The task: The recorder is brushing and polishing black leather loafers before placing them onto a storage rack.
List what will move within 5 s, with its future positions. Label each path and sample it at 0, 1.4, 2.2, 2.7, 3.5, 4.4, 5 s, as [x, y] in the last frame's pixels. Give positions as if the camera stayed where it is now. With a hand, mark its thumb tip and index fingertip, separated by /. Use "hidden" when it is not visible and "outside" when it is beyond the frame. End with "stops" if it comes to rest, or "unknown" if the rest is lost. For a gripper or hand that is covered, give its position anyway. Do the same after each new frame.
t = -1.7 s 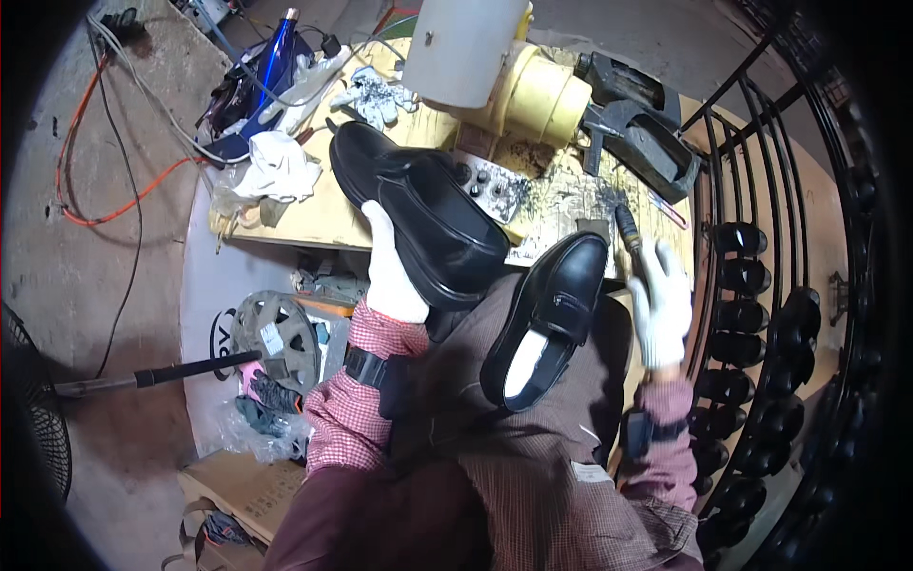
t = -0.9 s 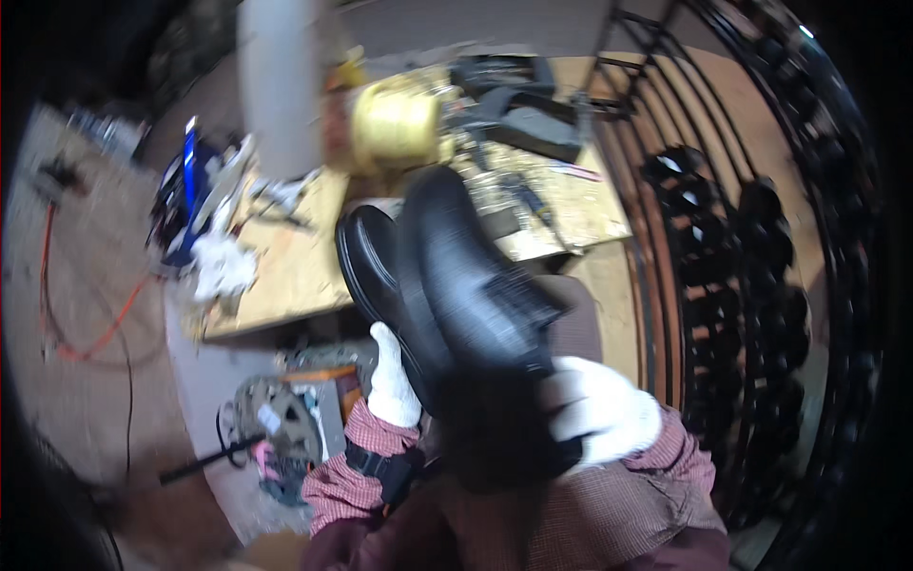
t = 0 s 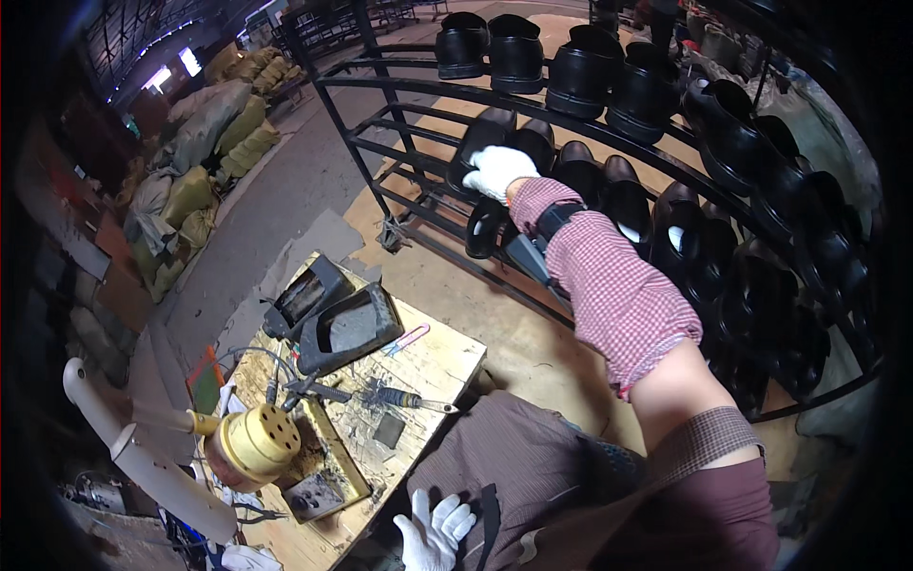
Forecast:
black leather loafer: [576, 174] [343, 545] [319, 544] [315, 552] [421, 556] [442, 490] [442, 490]
black leather loafer: [625, 203] [436, 512] [404, 521] [404, 521] [404, 521] [395, 508] [287, 552]
small polishing brush with dark wrapped head: [404, 398] [404, 398] [404, 398] [412, 388] [412, 521] [441, 440] [535, 400]
left hand: [393, 518]/[423, 491] outside/[314, 534] [302, 552]/[312, 516] [299, 569]/[321, 520] outside/[423, 534] [388, 563]/[365, 523] [278, 558]/[297, 520]
right hand: [468, 183]/[477, 171] [515, 547]/[483, 535] [463, 394]/[439, 360] [443, 385]/[414, 358] [444, 504]/[404, 480] [458, 493]/[464, 472] [550, 431]/[540, 405]

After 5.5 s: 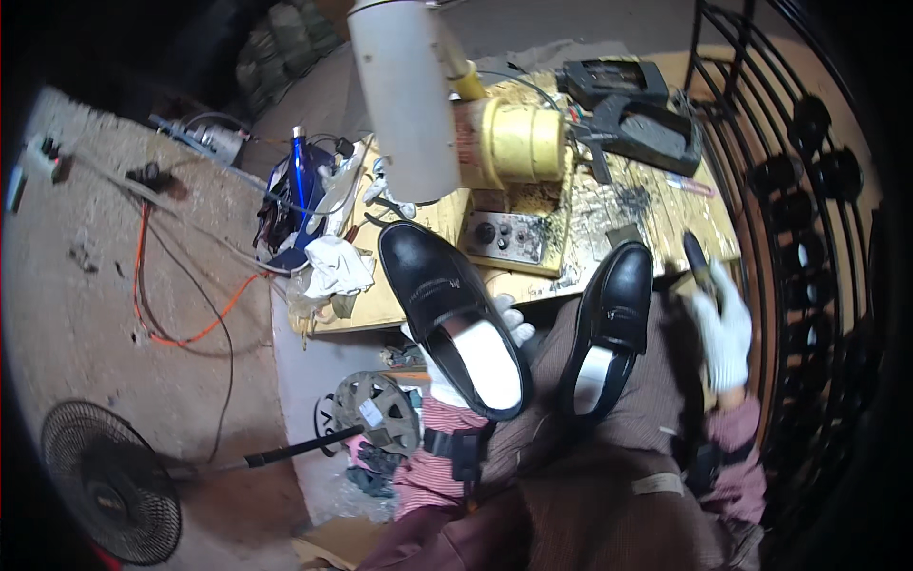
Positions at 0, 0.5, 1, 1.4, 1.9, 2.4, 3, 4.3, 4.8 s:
black leather loafer: [609, 331] [609, 331] [609, 331] [609, 331] [609, 331] [609, 331] [607, 342] [871, 227] [871, 227]
black leather loafer: [452, 317] [440, 265] [411, 244] [455, 319] [544, 377] [511, 347] hidden hidden hidden
small polishing brush with dark wrapped head: [699, 266] [682, 258] [664, 249] [666, 290] [587, 287] [656, 215] stops
left hand: [422, 311]/[487, 282] [430, 266]/[460, 233] [395, 239]/[415, 212] [396, 322]/[479, 298] [541, 371]/[583, 385] [472, 368]/[508, 338] [523, 333]/[574, 325] [555, 317]/[580, 313] [565, 307]/[590, 308]
right hand: [699, 294]/[714, 262] [686, 287]/[705, 254] [673, 289]/[682, 248] [672, 333]/[683, 282] [616, 326]/[615, 270] [638, 397]/[627, 367] [624, 512]/[619, 469] [824, 186]/[830, 182] [828, 199]/[829, 188]

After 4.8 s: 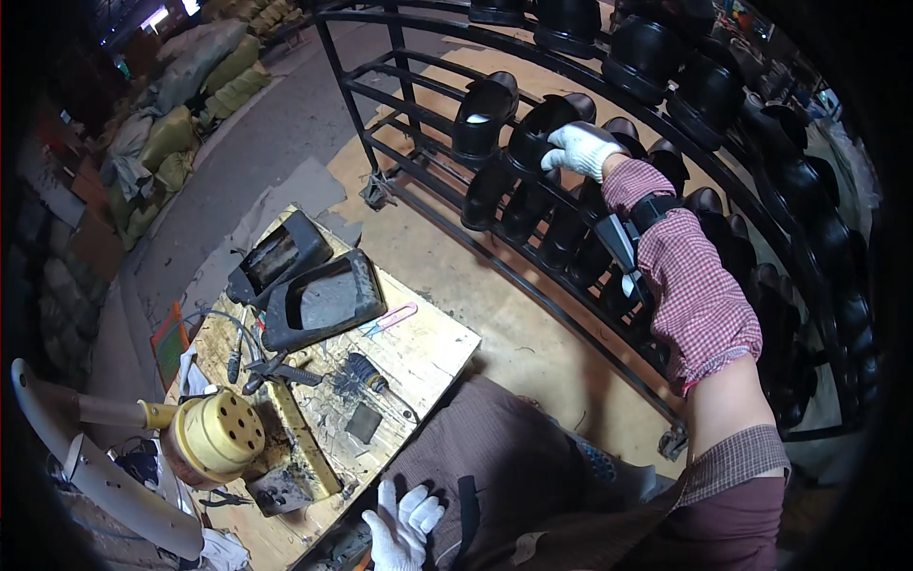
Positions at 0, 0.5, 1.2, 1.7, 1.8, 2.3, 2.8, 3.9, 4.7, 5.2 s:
black leather loafer: [698, 236] [698, 236] [698, 236] [698, 236] [698, 236] [601, 379] [325, 559] [279, 546] [316, 570] outside
black leather loafer: [739, 269] [739, 269] [739, 269] [739, 269] [739, 269] [704, 392] [408, 547] [379, 548] stops
small polishing brush with dark wrapped head: [374, 381] [374, 381] [374, 381] [374, 381] [374, 381] [374, 381] [374, 381] [379, 363] outside outside
left hand: [362, 511]/[391, 481] [363, 511]/[392, 480] [366, 509]/[396, 479] [349, 525]/[374, 489] [346, 526]/[374, 491] [385, 549]/[416, 501] outside/[298, 537] [266, 552]/[268, 515] outside/[307, 544] outside/[315, 547]
right hand: [556, 166]/[551, 151] [557, 157]/[543, 147] [511, 160]/[542, 156] [577, 293]/[564, 230] [629, 327]/[629, 275] [595, 457]/[623, 414] [491, 559]/[453, 552] [420, 370]/[391, 336] [438, 561]/[388, 555] outside

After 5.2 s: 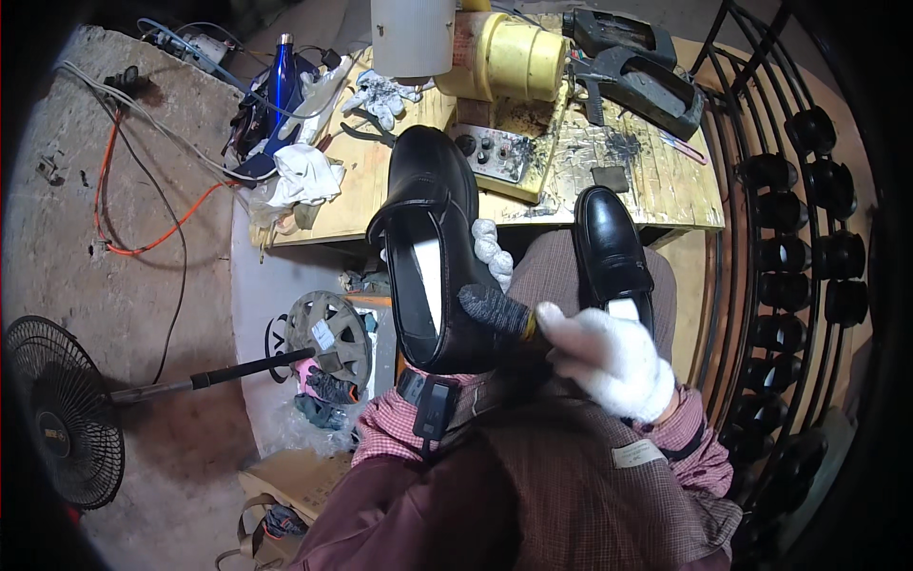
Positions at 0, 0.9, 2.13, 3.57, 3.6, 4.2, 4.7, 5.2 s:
black leather loafer: [437, 251] [410, 238] [522, 341] [560, 248] stops
black leather loafer: [613, 260] [613, 260] [613, 260] [511, 252] [504, 250] [410, 156] [420, 223] [396, 169]
small polishing brush with dark wrapped head: [506, 314] [491, 341] [578, 323] [646, 167] stops
left hand: [414, 241]/[467, 220] [354, 244]/[417, 198] [497, 306]/[545, 302] [438, 262]/[523, 234] [429, 257]/[523, 236] [357, 152]/[400, 130] [419, 223]/[470, 203] [392, 168]/[430, 143]
right hand: [562, 368]/[541, 323] [545, 364]/[506, 332] [644, 309]/[620, 288] [572, 324]/[573, 269] [569, 324]/[567, 266] [668, 337]/[682, 302] [593, 361]/[605, 305] [571, 386]/[551, 339]

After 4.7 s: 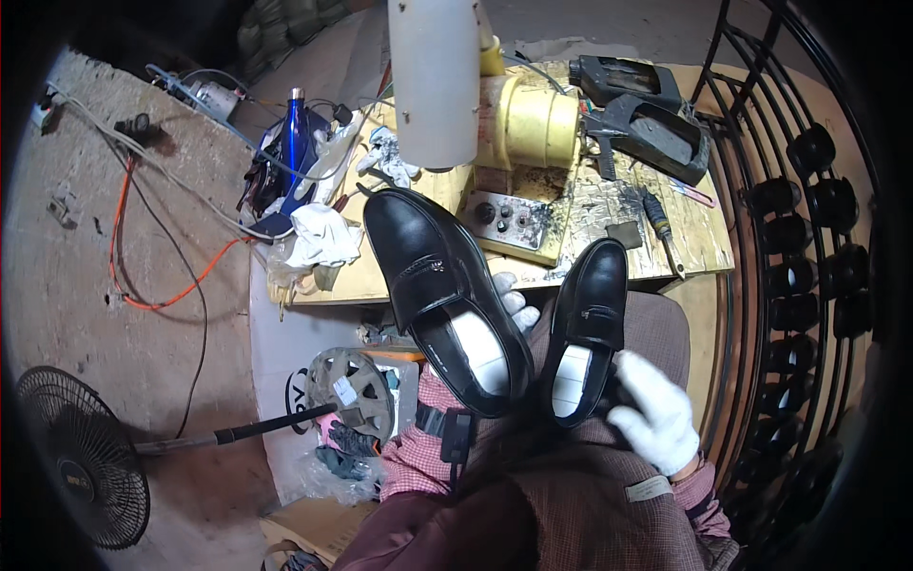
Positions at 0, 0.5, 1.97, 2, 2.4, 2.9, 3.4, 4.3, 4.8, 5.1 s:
black leather loafer: [585, 331] [585, 331] [585, 331] [585, 331] [585, 331] [585, 331] [585, 331] [591, 326] [539, 373] [715, 377]
black leather loafer: [447, 300] [420, 245] [464, 339] [469, 336] [437, 235] [423, 262] [535, 366] [446, 299] [593, 293] [769, 330]
small polishing brush with dark wrapped head: [658, 220] [658, 220] [530, 404] [532, 369] [686, 317] [687, 310] [565, 327] [655, 223] stops
left hand: [443, 295]/[491, 273] [415, 239]/[450, 212] [490, 320]/[526, 313] [490, 317]/[525, 311] [383, 234]/[444, 200] [368, 255]/[435, 232] [560, 389]/[566, 385] [397, 307]/[458, 294] [545, 333]/[571, 337] [604, 322]/[616, 309]
right hand: [612, 415]/[622, 363] [591, 437]/[572, 396] [565, 398]/[545, 344] [568, 394]/[551, 339] [690, 355]/[700, 306] [691, 340]/[701, 298] [608, 335]/[602, 276] [590, 372]/[602, 336] [591, 403]/[603, 394] [722, 430]/[725, 423]

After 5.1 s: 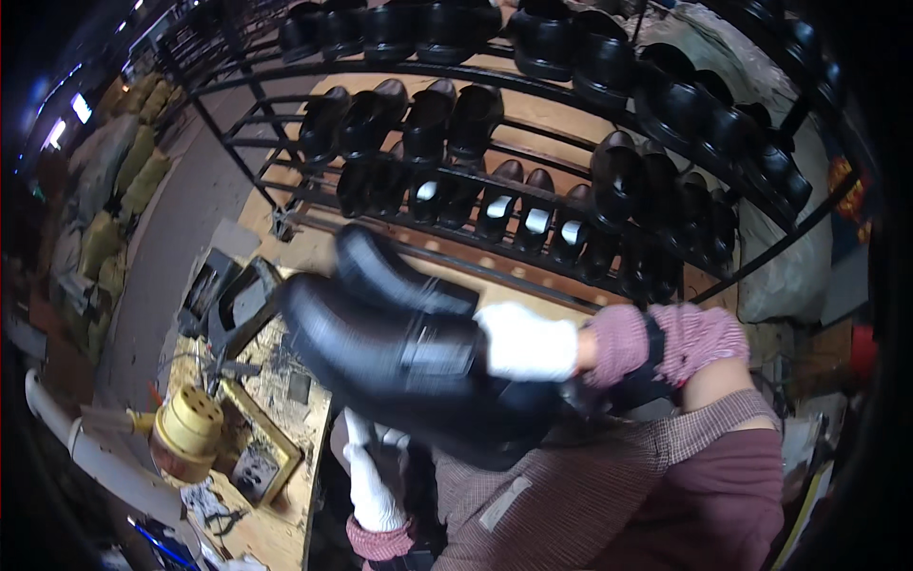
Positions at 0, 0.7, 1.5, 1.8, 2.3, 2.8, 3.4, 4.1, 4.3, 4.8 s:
black leather loafer: [414, 371] [517, 152] [519, 146] [519, 146] [519, 146] hidden hidden hidden hidden hidden
black leather loafer: [407, 283] [566, 143] [565, 155] [565, 155] [565, 155] hidden hidden hidden hidden hidden
black leather loafer: [616, 177] [616, 177] [616, 177] [579, 219] [348, 500] [266, 512] [280, 531] [256, 521] [242, 526] [267, 542]
black leather loafer: [656, 188] [656, 188] [656, 188] [634, 189] [351, 428] [361, 457] [378, 438] stops
left hand: [341, 450]/[353, 420] [333, 499]/[334, 474] [332, 495]/[335, 465] [359, 485]/[358, 439] [334, 554]/[337, 481] [249, 555]/[249, 508] outside/[260, 510] [241, 536]/[233, 502] [223, 552]/[206, 512] outside/[240, 539]
right hand: [473, 370]/[473, 359] [511, 135]/[524, 134] [626, 193]/[632, 162] [602, 236]/[594, 201] [432, 496]/[416, 488] [415, 460]/[376, 428] [340, 365]/[307, 314] [347, 353]/[310, 320] [343, 351]/[311, 318] [427, 408]/[402, 387]

